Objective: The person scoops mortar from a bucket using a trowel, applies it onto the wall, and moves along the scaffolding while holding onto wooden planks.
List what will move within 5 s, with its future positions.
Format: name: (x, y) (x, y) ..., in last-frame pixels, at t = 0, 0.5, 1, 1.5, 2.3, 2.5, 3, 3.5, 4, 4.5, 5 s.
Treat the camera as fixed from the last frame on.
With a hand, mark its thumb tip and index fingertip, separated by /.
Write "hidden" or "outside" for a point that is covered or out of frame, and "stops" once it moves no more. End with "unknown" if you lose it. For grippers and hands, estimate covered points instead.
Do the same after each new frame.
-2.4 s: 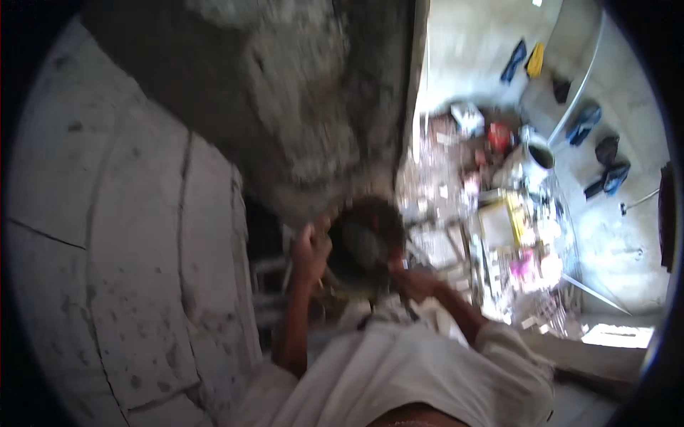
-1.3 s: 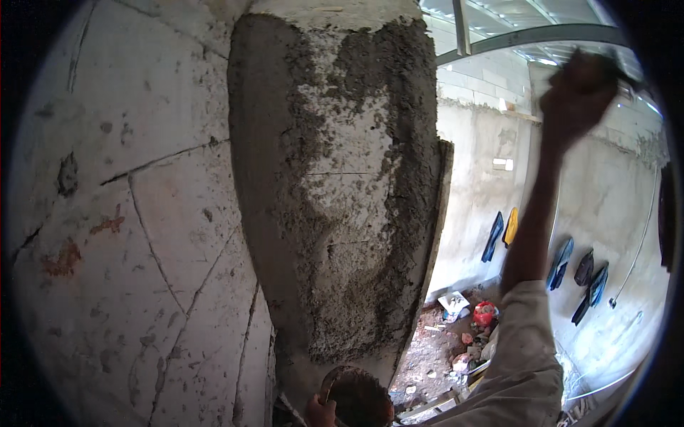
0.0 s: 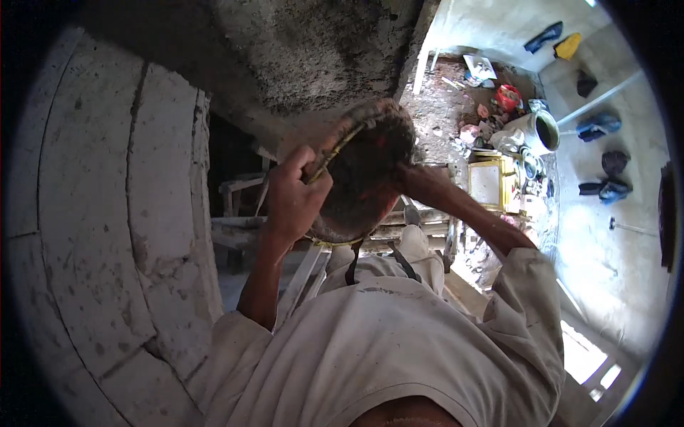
mortar-caked orange bucket: (358, 173) (373, 226) (360, 266) (362, 284) (347, 268) (353, 261) (358, 259) (342, 265) (338, 268) (341, 264) (346, 257)
wooden-handled trowel: (385, 171) (395, 233) (350, 268) (339, 284) (317, 256) (324, 251) (324, 249) (324, 249) (324, 249) (342, 245) (343, 246)
left hand: (320, 170)/(307, 171) (351, 252)/(345, 262) (360, 290)/(360, 298) (364, 306)/(365, 310) (340, 287)/(337, 288) (350, 293)/(345, 291) (355, 293)/(350, 292) (326, 284)/(324, 283) (332, 283)/(332, 287) (343, 279)/(342, 282) (349, 275)/(349, 277)
right hand: (396, 182)/(398, 167) (409, 228)/(401, 221) (385, 207)/(375, 198) (404, 191)/(391, 186) (291, 219)/(291, 218) (272, 226)/(276, 230) (274, 222)/(277, 223) (311, 260)/(310, 258) (307, 226)/(301, 227) (348, 238)/(343, 240) (347, 239)/(339, 243)

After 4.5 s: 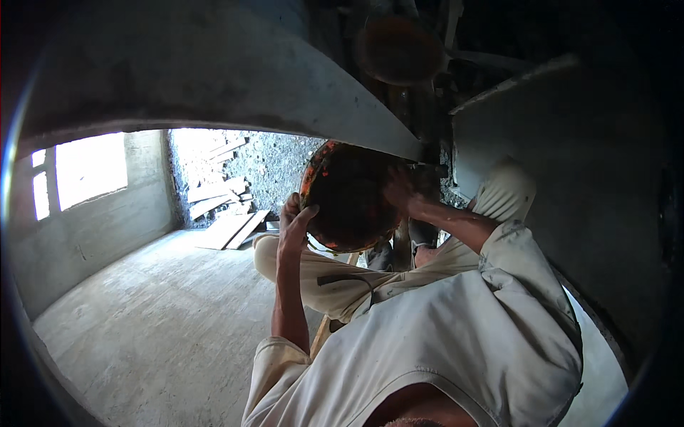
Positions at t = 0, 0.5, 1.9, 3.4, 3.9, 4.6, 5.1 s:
mortar-caked orange bucket: (353, 196) (367, 206) (363, 214) (357, 204) (355, 208) (362, 209) (357, 212)
wooden-handled trowel: (385, 184) (388, 192) hidden hidden hidden (383, 195) (364, 229)
left hand: (317, 203)/(310, 201) (326, 215)/(322, 212) (332, 201)/(332, 188) (313, 199)/(314, 188) (315, 197)/(318, 187) stops
right hand: (395, 194)/(390, 182) (398, 197)/(389, 179) (410, 204)/(410, 199) (373, 221)/(362, 210) (367, 204)/(365, 198) (406, 197)/(402, 188) (384, 224)/(391, 229)

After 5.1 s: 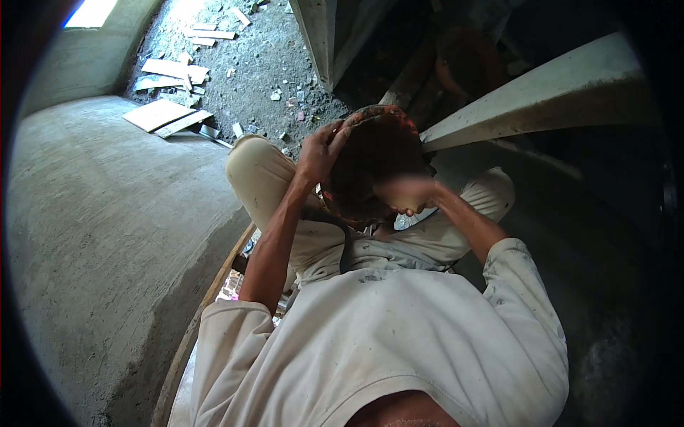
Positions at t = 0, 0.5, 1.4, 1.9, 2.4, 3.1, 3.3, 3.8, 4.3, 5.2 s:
wooden-handled trowel: (372, 184) (387, 170) (387, 176) (380, 164) (373, 155) (381, 186) (361, 188) (364, 164) (374, 173) (367, 193)
right hand: (381, 188)/(380, 196) (389, 181)/(390, 169) (398, 191)/(395, 179) (393, 184)/(387, 168) (388, 180)/(382, 166) (397, 199)/(389, 189) (374, 207)/(369, 201) (381, 188)/(376, 177) (389, 190)/(385, 170) (386, 206)/(380, 187)

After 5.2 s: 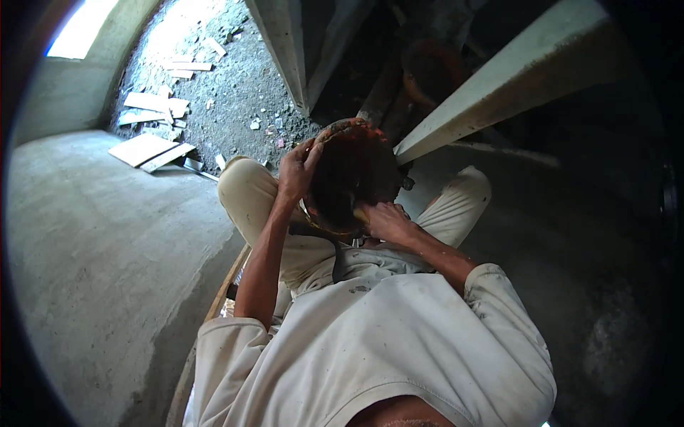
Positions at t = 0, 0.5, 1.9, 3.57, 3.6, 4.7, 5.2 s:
mortar-caked orange bucket: (349, 176) (354, 174) (355, 178) (453, 290) (474, 311) hidden hidden
wooden-handled trowel: (353, 206) (369, 167) (376, 201) (577, 382) (576, 386) outside hidden
left hand: (321, 143)/(317, 135) (327, 141)/(324, 134) (320, 145)/(313, 144) (451, 270)/(441, 192) (493, 284)/(493, 217) unknown
right hand: (373, 216)/(365, 198) (380, 196)/(376, 182) (386, 211)/(382, 197) (526, 426)/(546, 404) outside/(546, 406) outside unknown

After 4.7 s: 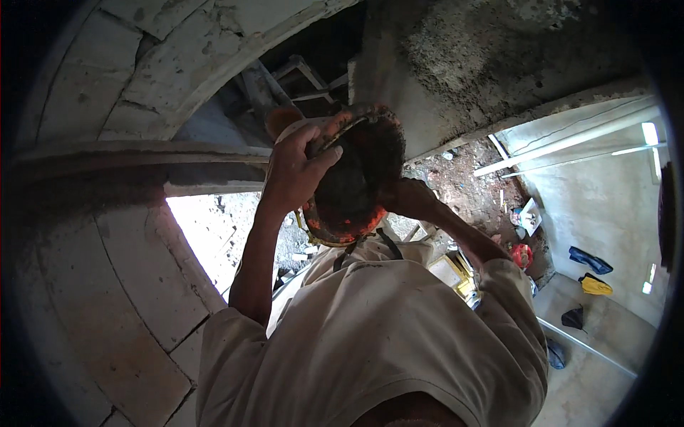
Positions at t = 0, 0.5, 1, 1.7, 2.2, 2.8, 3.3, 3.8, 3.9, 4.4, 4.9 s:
mortar-caked orange bucket: (348, 175) (326, 175) (274, 188) (338, 169) (346, 160) (308, 175) (284, 186) (340, 179) (341, 173) (356, 137) (336, 156)
wooden-handled trowel: (353, 190) (353, 175) hidden (607, 86) (393, 155) (340, 181) (352, 106) hidden (608, 38) (392, 140) (346, 185)
left hand: (334, 150)/(330, 129) (283, 169)/(277, 167) (237, 198)/(228, 186) (306, 153)/(304, 136) (338, 137)/(324, 126) (269, 164)/(262, 160) (247, 183)/(239, 181) (300, 166)/(291, 170) (304, 152)/(299, 149) (345, 111)/(334, 106) (301, 135)/(298, 123)
right hand: (383, 198)/(386, 192) (401, 180)/(395, 169) unknown

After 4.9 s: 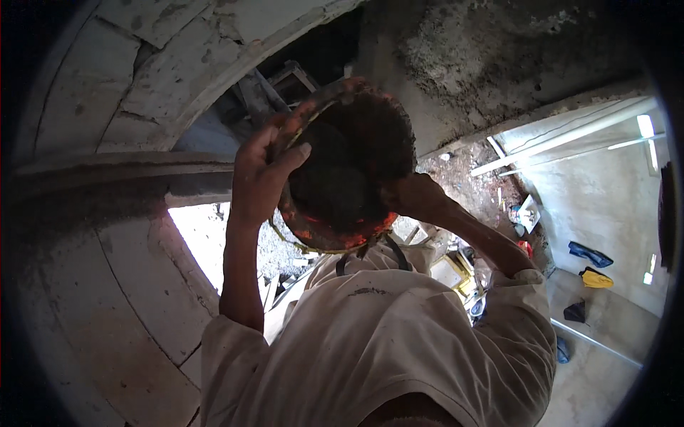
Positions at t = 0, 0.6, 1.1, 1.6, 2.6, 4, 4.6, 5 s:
mortar-caked orange bucket: (344, 167) (276, 188) (320, 165) (355, 138) (269, 188) (347, 170) (293, 167) (240, 191)
wooden-handled trowel: (351, 192) (349, 166) hidden (395, 137) (315, 128) (363, 180) (336, 164) outside
left hand: (310, 146)/(305, 134) (225, 197)/(219, 195) (277, 155)/(266, 168) (341, 116)/(332, 105) (202, 193)/(196, 199) (329, 143)/(320, 137) (215, 182)/(213, 163) (174, 224)/(167, 235)
right hand: (387, 201)/(384, 188) (445, 174)/(431, 140) unknown

